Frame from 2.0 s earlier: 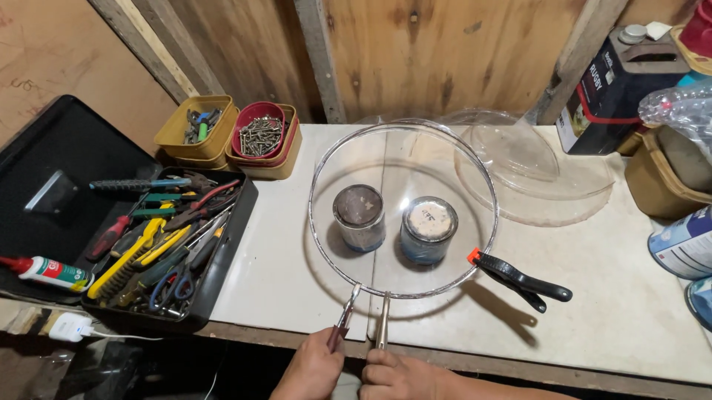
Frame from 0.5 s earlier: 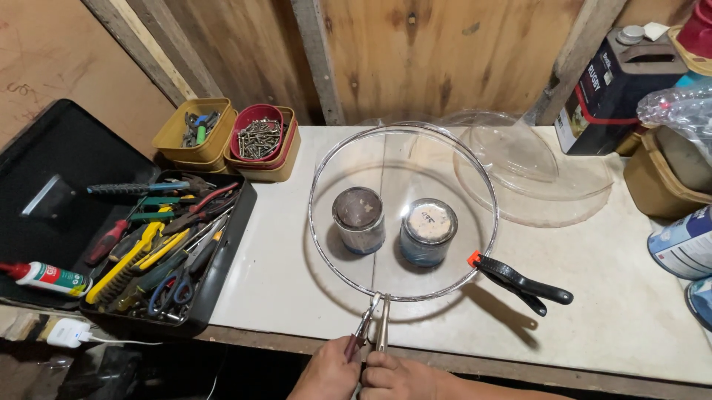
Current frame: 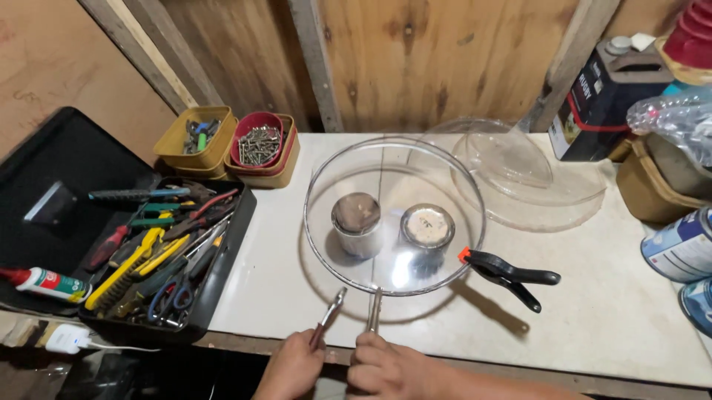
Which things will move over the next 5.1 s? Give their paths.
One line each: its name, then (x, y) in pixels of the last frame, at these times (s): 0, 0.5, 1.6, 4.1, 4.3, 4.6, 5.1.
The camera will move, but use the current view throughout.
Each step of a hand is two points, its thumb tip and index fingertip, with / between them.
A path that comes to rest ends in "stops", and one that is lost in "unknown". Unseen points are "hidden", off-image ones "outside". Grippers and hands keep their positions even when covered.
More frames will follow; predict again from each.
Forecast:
red-handled pliers: (326, 322) (315, 294) stops
silver locking pliers: (373, 322) (366, 317) (286, 350) (274, 289) stops
black spring clamp with orange tips: (505, 273) (492, 270) (500, 258) stops
left hand: (319, 346)/(321, 346) (341, 312)/(339, 305) (299, 355)/(302, 341) unknown
right hand: (356, 395)/(359, 392) (346, 392)/(356, 387) (473, 380)/(478, 372) (472, 326)/(481, 340) (471, 325)/(483, 339) (471, 323)/(483, 339) (481, 326)/(490, 342)

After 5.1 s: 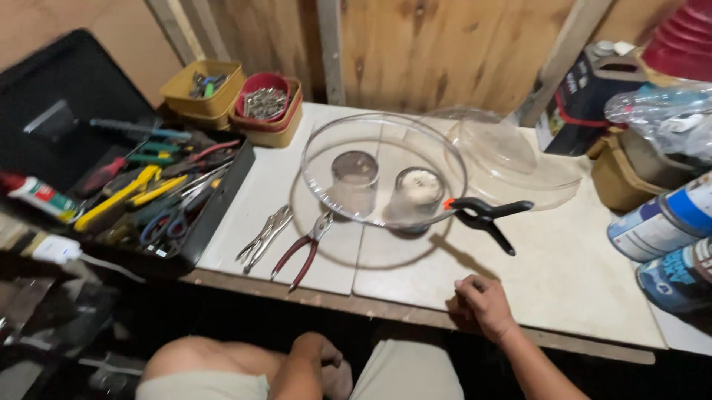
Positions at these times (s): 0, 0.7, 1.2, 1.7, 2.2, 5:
left hand: (338, 369)/(334, 366) (335, 359)/(334, 356) (351, 353)/(349, 350) (323, 354)/(319, 350) (315, 359)/(315, 358) unknown
right hand: (458, 284)/(464, 299) (463, 276)/(465, 291) (452, 286)/(454, 296) (443, 291)/(447, 295) (447, 293)/(448, 300) (443, 298)/(445, 303)

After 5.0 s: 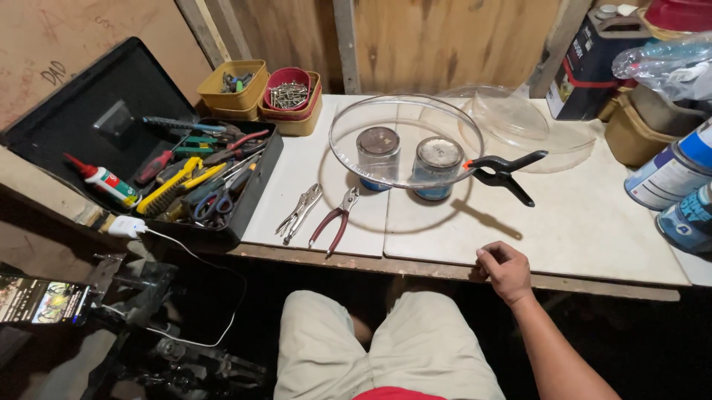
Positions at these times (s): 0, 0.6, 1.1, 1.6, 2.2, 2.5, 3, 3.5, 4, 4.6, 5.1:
clear round lid with metal rim: (406, 141) (406, 141) (406, 141) (407, 139) (409, 141) (413, 147) (414, 151) (416, 146) stops
silver locking pliers: (299, 212) (299, 212) (299, 212) (299, 208) (295, 215) (306, 230) (331, 256) (333, 244) (361, 237) (407, 240) (412, 240)
black spring clamp with orange tips: (502, 172) (502, 172) (502, 172) (502, 174) (502, 175) (494, 203) (491, 212) (498, 197) (496, 213) stops
right hand: (473, 250)/(475, 256) (476, 251)/(476, 256) (446, 190)/(444, 188) (436, 187)/(439, 188) (423, 183)/(429, 185) (418, 203)/(420, 203) (413, 210)/(413, 212) (417, 197)/(419, 198) (412, 208)/(422, 210) (416, 207)/(423, 213) (415, 206)/(424, 218)

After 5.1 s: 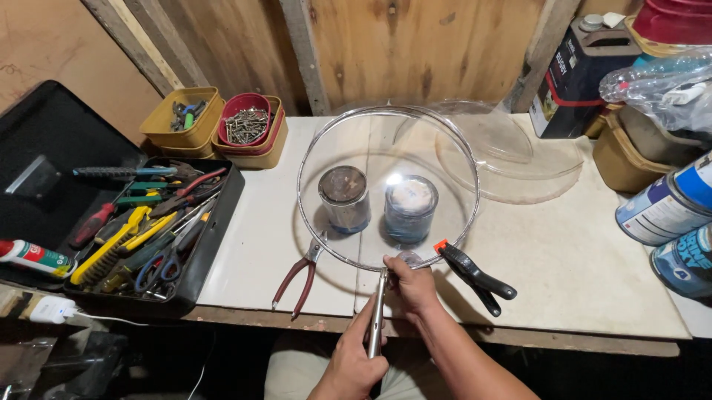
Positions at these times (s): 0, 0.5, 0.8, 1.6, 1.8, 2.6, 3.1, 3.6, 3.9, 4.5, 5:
black spring clamp with orange tips: (472, 273) (470, 278) (468, 281) stops
left hand: (374, 359)/(377, 293) (380, 352)/(379, 293) (377, 354)/(378, 293) (377, 352)/(376, 295) (377, 352)/(379, 295) (376, 357)/(377, 299) (374, 357)/(379, 346) (376, 357)/(380, 348) (379, 353)/(382, 345) (371, 353)/(379, 334) (371, 352)/(379, 338)

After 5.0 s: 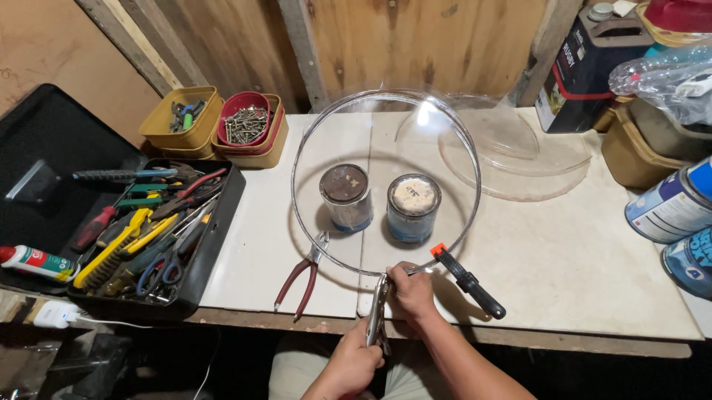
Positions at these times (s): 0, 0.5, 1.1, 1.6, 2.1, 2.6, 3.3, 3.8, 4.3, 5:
clear round lid with metal rim: (386, 183) (387, 183) (385, 184) (384, 183) (385, 183) (385, 184) (384, 186) (382, 195) (382, 205) (383, 217)
red-handled pliers: (306, 267) (306, 267) (306, 267) (306, 267) (306, 267) (306, 267) (306, 267) (306, 267) (308, 264) (339, 312)
silver locking pliers: (376, 314) (372, 320) (377, 316) (376, 315) (379, 315) (380, 313) (386, 316) (386, 317) (386, 320) (395, 328)
black spring clamp with orange tips: (467, 282) (469, 281) (467, 281) (466, 280) (466, 281) (467, 282) (471, 277) (472, 277) (479, 283) (490, 291)
left hand: (374, 354)/(382, 339) (377, 368)/(385, 317) (378, 359)/(376, 297) (379, 360)/(385, 316) (383, 355)/(388, 339) (387, 352)/(389, 343) (399, 335)/(390, 346) (379, 298)/(373, 336) (313, 285)/(297, 276) (337, 350)/(353, 323)
right hand: (392, 267)/(396, 282) (393, 268)/(397, 282) (392, 267)/(400, 281) (392, 267)/(399, 281) (392, 266)/(398, 281) (392, 266)/(402, 281) (393, 391)/(380, 372) (376, 386)/(369, 378) (378, 385)/(376, 381) (377, 399)/(390, 386)

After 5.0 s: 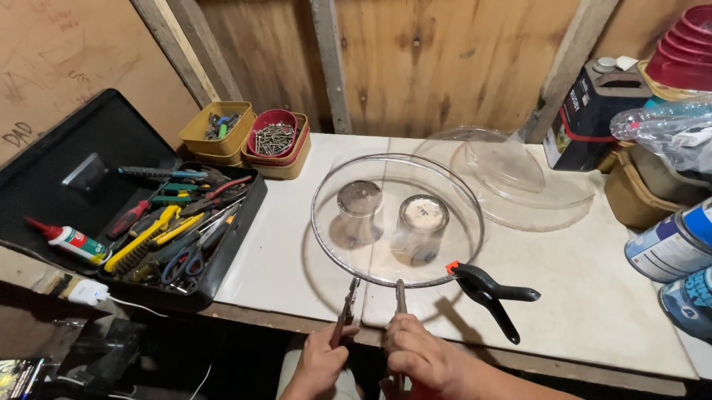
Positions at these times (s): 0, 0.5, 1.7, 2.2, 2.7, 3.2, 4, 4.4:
silver locking pliers: (400, 318) (403, 317) (392, 311) (389, 309) (386, 309) (385, 307) (384, 311) (385, 318)
black spring clamp with orange tips: (487, 291) (488, 292) (482, 294) (478, 294) stops
left hand: (340, 350)/(357, 327) (340, 346)/(359, 335) (347, 343)/(364, 329) (346, 342)/(360, 332) (350, 343)/(366, 332) (354, 341)/(370, 325) (342, 346)/(355, 337) (325, 337)/(338, 334)
right hand: (380, 379)/(393, 369) (386, 381)/(396, 373) (374, 371)/(381, 364) (378, 363)/(377, 360) (370, 361)/(371, 359) (363, 362)/(367, 358) (361, 371)/(363, 366) (364, 375)/(368, 374)

